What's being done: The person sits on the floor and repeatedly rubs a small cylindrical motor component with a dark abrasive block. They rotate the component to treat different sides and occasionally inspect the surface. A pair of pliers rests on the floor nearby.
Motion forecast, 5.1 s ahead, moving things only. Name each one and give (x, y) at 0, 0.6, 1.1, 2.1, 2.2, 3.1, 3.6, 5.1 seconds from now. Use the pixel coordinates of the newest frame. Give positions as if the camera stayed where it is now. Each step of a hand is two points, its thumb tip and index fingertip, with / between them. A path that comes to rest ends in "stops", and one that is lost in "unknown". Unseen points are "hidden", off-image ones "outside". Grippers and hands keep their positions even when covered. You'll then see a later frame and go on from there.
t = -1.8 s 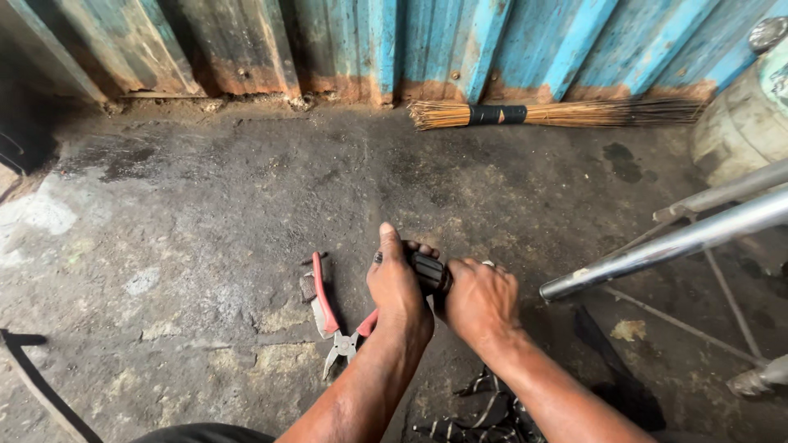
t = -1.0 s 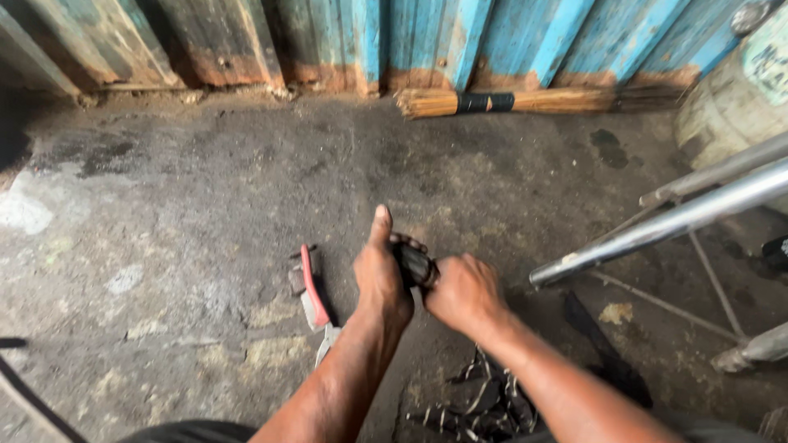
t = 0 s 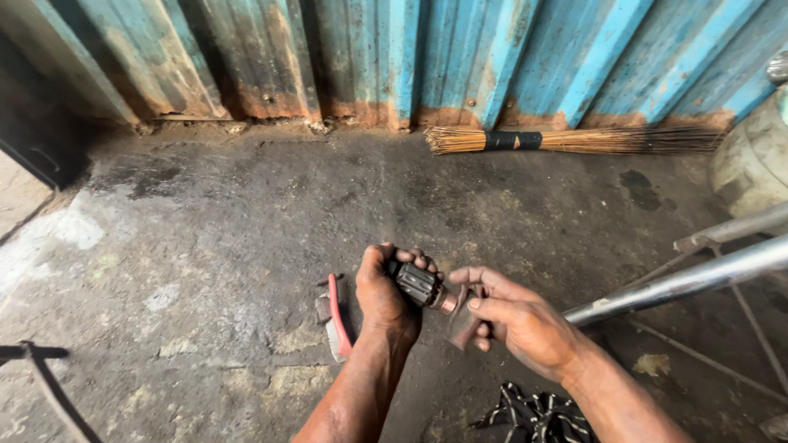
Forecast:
dark piece of abrasive paper: (463, 319) (468, 303) (462, 309) (455, 324) (444, 304) (456, 318) (451, 316) (447, 316)
right hand: (475, 300)/(454, 278) (457, 319)/(464, 297) (467, 292)/(462, 294) (460, 295)/(452, 313) (445, 306)/(451, 309) (460, 294)/(453, 303) (449, 304)/(449, 310) (447, 295)/(442, 304)

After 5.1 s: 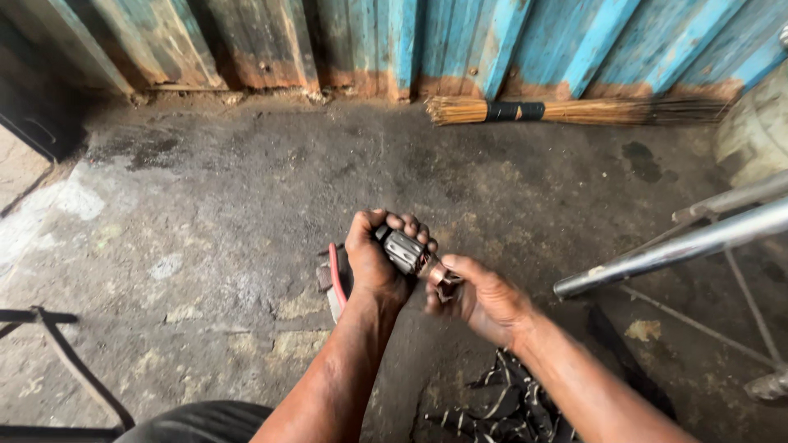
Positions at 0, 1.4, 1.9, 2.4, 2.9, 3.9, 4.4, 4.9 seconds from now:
cylindrical motor armature with copper end: (406, 253) (408, 253) (403, 247) (402, 247) (412, 244) (401, 241) (401, 240) (392, 238)
dark piece of abrasive paper: (445, 282) (451, 283) (450, 276) (452, 279) (458, 277) (450, 273) (450, 278) (434, 263)
left hand: (380, 211)/(395, 222) (383, 210)/(392, 220) (377, 208)/(390, 219) (378, 205)/(389, 214) (382, 197)/(400, 210) (379, 192)/(391, 210) (378, 187)/(388, 210) (371, 186)/(383, 209)
right hand: (445, 261)/(440, 270) (454, 256)/(446, 267) (449, 256)/(435, 270) (454, 256)/(443, 271) (462, 255)/(448, 268) (455, 247)/(440, 264) (454, 256)/(438, 273) (435, 270)/(448, 277)

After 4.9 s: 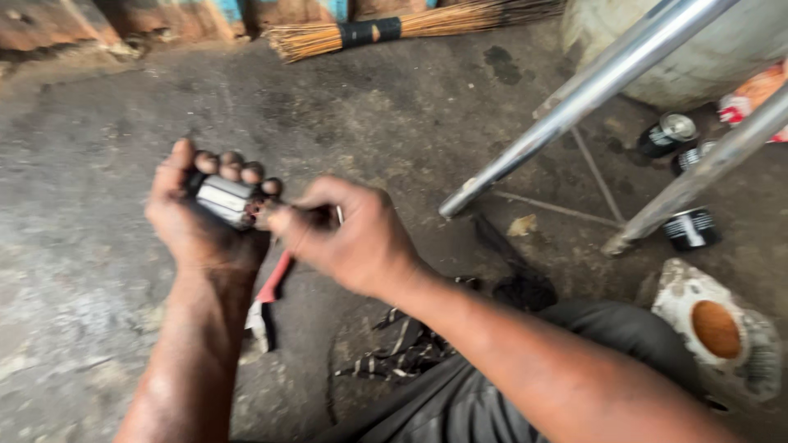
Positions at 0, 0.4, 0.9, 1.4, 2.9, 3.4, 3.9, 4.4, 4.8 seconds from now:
cylindrical motor armature with copper end: (230, 203) (235, 205) (229, 195) (233, 200) (244, 204) (250, 210) stops
dark piece of abrasive paper: (281, 219) (291, 232) (291, 218) (288, 213) (327, 188) (302, 233) stops
left hand: (178, 146)/(204, 171) (183, 147)/(206, 169) (171, 141)/(196, 161) (181, 152)/(205, 166) (184, 155)/(212, 174) (189, 149)/(217, 175) (186, 152)/(214, 175) (192, 153)/(219, 175) (194, 157)/(220, 177)
right hand: (282, 227)/(304, 229) (297, 213)/(287, 224) (301, 215)/(311, 225) (283, 235)/(290, 207) (305, 188)/(312, 181) (302, 198)/(289, 228) (306, 201)/(276, 229) (304, 204)/(285, 227) (299, 199)/(288, 229)

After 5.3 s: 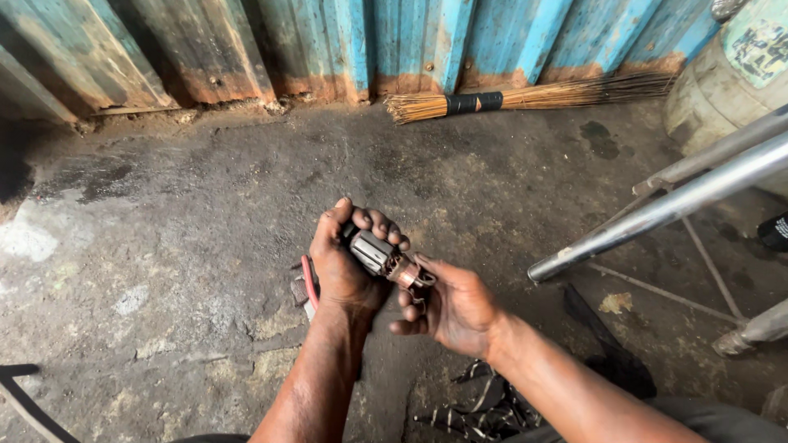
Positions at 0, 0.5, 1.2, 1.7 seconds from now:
cylindrical motor armature with copper end: (374, 253) (373, 249) (399, 251) (428, 292)
dark piece of abrasive paper: (416, 281) (447, 270) hidden hidden
black rag with pale stripes: (486, 406) (486, 406) (492, 285) (460, 363)
left hand: (341, 202)/(360, 222) (337, 207)/(356, 220) (356, 218)/(367, 223) (408, 242)/(415, 275)
right hand: (423, 254)/(402, 274) (428, 281)/(438, 283) (516, 300)/(505, 268) (455, 347)/(441, 335)

